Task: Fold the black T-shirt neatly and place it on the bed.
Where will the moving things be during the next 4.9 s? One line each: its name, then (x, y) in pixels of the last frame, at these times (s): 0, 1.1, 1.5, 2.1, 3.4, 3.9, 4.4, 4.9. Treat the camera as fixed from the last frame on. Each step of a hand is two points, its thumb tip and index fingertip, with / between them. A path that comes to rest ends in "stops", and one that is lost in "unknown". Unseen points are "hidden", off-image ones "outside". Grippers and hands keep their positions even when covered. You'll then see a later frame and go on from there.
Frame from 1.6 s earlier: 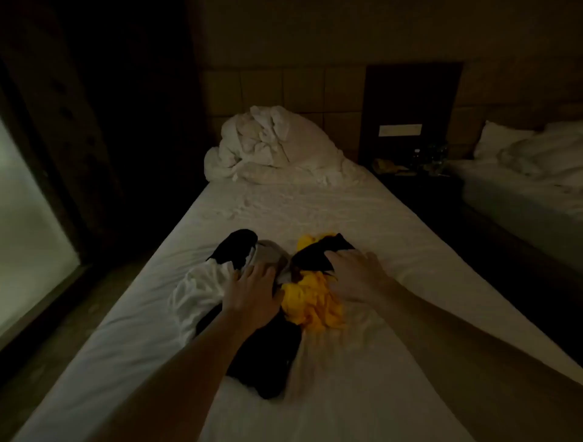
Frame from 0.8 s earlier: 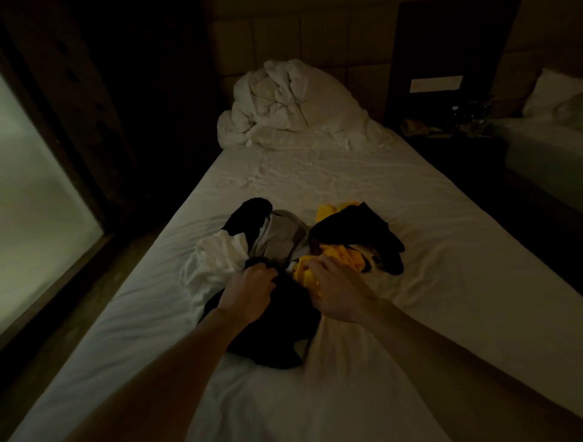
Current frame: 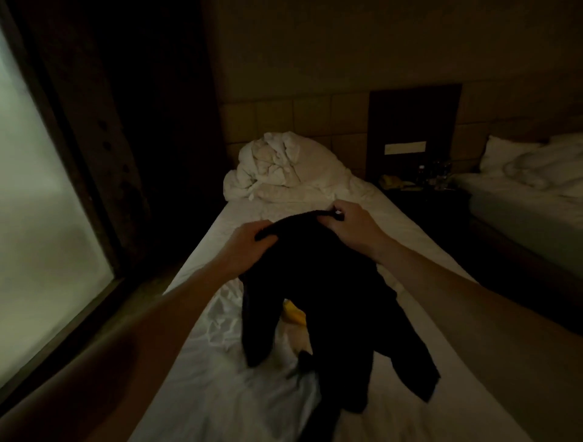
black printed T-shirt: (323, 296) (298, 316) (301, 297) (297, 317) (295, 331) (290, 322) (302, 316) (307, 323)
left hand: (279, 235)/(283, 233) (265, 221)/(273, 251) (288, 286)/(292, 263) (284, 294)/(289, 262) (278, 231)/(293, 234) (255, 240)/(254, 247) (252, 234)/(251, 248) (268, 294)/(264, 253)
right hand: (314, 213)/(321, 222) (313, 246)/(301, 252) unknown

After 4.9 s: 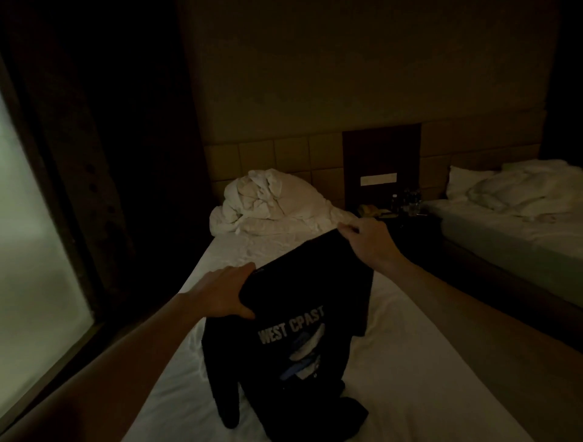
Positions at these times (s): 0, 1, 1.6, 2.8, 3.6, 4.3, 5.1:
black printed T-shirt: (296, 337) (313, 325) (343, 414) outside outside outside outside
left hand: (260, 318)/(255, 281) (238, 236)/(244, 225) (189, 180)/(208, 183) (254, 338)/(256, 350) (217, 363)/(221, 356) (203, 407)/(196, 416) (225, 384)/(206, 372)
right hand: (337, 223)/(353, 244) (356, 202)/(346, 199) (420, 121)/(431, 155) (324, 343)/(337, 343) (367, 365)/(384, 377) (372, 364)/(386, 370) (320, 388)/(323, 394)

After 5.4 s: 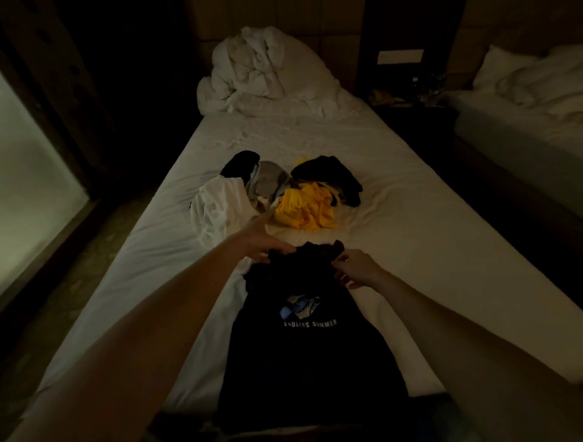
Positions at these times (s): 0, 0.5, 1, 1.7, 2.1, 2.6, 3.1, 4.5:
black printed T-shirt: (308, 337) (312, 356) (314, 394) (314, 391) (309, 353) (301, 332) (297, 294) (300, 263)
left hand: (294, 248)/(278, 212) (240, 324)/(215, 319) (258, 373)/(249, 341) (253, 395)/(273, 396) (259, 425)/(290, 403) (276, 298)/(280, 291) (277, 276)/(283, 283) (249, 228)/(255, 239)
right hand: (333, 262)/(334, 266) (351, 337)/(370, 324) (365, 381)/(355, 336) (366, 398)/(334, 380) (359, 436)/(333, 401) (330, 297)/(326, 293) (324, 251)/(324, 255) (333, 237)/(331, 245)

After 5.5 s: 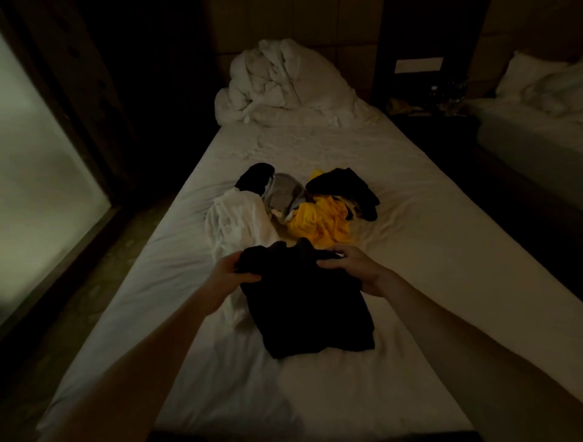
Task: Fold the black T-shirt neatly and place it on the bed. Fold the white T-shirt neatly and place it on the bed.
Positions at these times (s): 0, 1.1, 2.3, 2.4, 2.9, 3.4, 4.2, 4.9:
black printed T-shirt: (307, 301) (190, 354) (231, 327) stops
white T-shirt with small logo: (237, 226) (237, 226) (292, 225) (303, 228) (314, 223) (340, 212) (403, 191) (353, 260)
left hand: (259, 281)/(259, 259) (183, 304)/(158, 285) (284, 181)/(284, 180) (295, 188)/(293, 181) (272, 158)/(277, 159) (241, 170)/(252, 163) outside (303, 141)/(290, 157)
right hand: (318, 264)/(315, 257) (269, 280)/(274, 272) (327, 188)/(329, 191) (348, 173)/(347, 179) (379, 183)/(382, 153) (445, 110)/(432, 103) unknown

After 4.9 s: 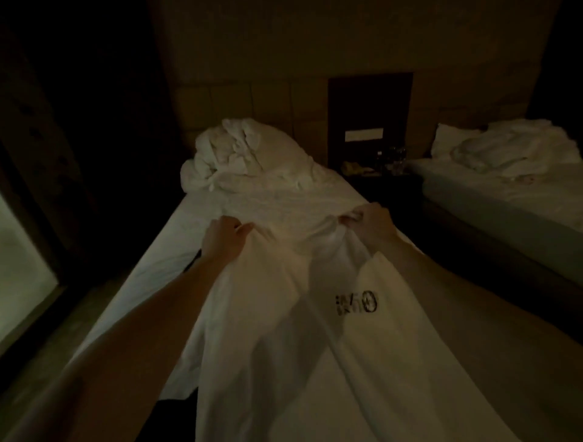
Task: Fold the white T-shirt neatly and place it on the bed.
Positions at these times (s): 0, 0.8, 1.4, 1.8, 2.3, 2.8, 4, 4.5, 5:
white T-shirt with small logo: (314, 337) (310, 374) (322, 376) (337, 387) (325, 424) outside (314, 439) outside (316, 441)
left hand: (251, 221)/(240, 237) (227, 331)/(210, 322) (256, 289)/(248, 284) (255, 303)/(260, 308) (271, 440)/(246, 422) outside outside outside outside
right hand: (337, 217)/(356, 228) (354, 315)/(368, 304) (374, 299)/(387, 302) (351, 287)/(359, 293) (357, 364)/(363, 360) outside outside outside outside

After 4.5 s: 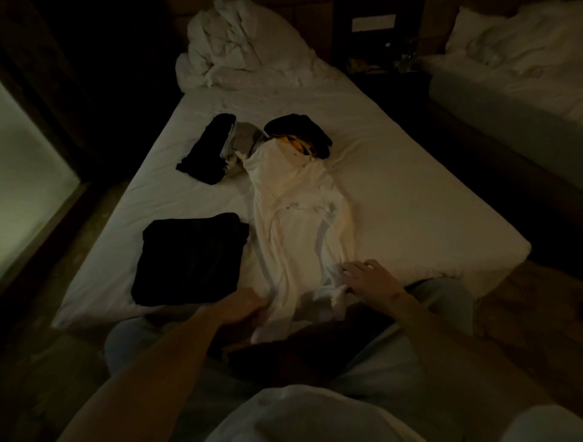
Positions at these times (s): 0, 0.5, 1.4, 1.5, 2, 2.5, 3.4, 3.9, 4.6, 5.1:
white T-shirt with small logo: (296, 228) (299, 226) (286, 186) (288, 182) (292, 183) (294, 185) (256, 160) (161, 216) (195, 258) (200, 255)
left hand: (265, 306)/(260, 320) (265, 311)/(292, 302) (291, 223)/(286, 222) (274, 195)/(276, 198) (262, 151)/(259, 154) (265, 152)/(253, 151) (197, 134)/(201, 128) (101, 156)/(105, 153) (160, 216)/(159, 220) (187, 194)/(183, 187)
right hand: (358, 304)/(341, 279) (372, 317)/(344, 297) (335, 186)/(335, 194) (334, 175)/(334, 185) (320, 144)/(319, 153) (308, 149)/(316, 147) (290, 106)/(286, 97) (201, 149)/(192, 148) (232, 202)/(232, 202) (250, 191)/(252, 189)

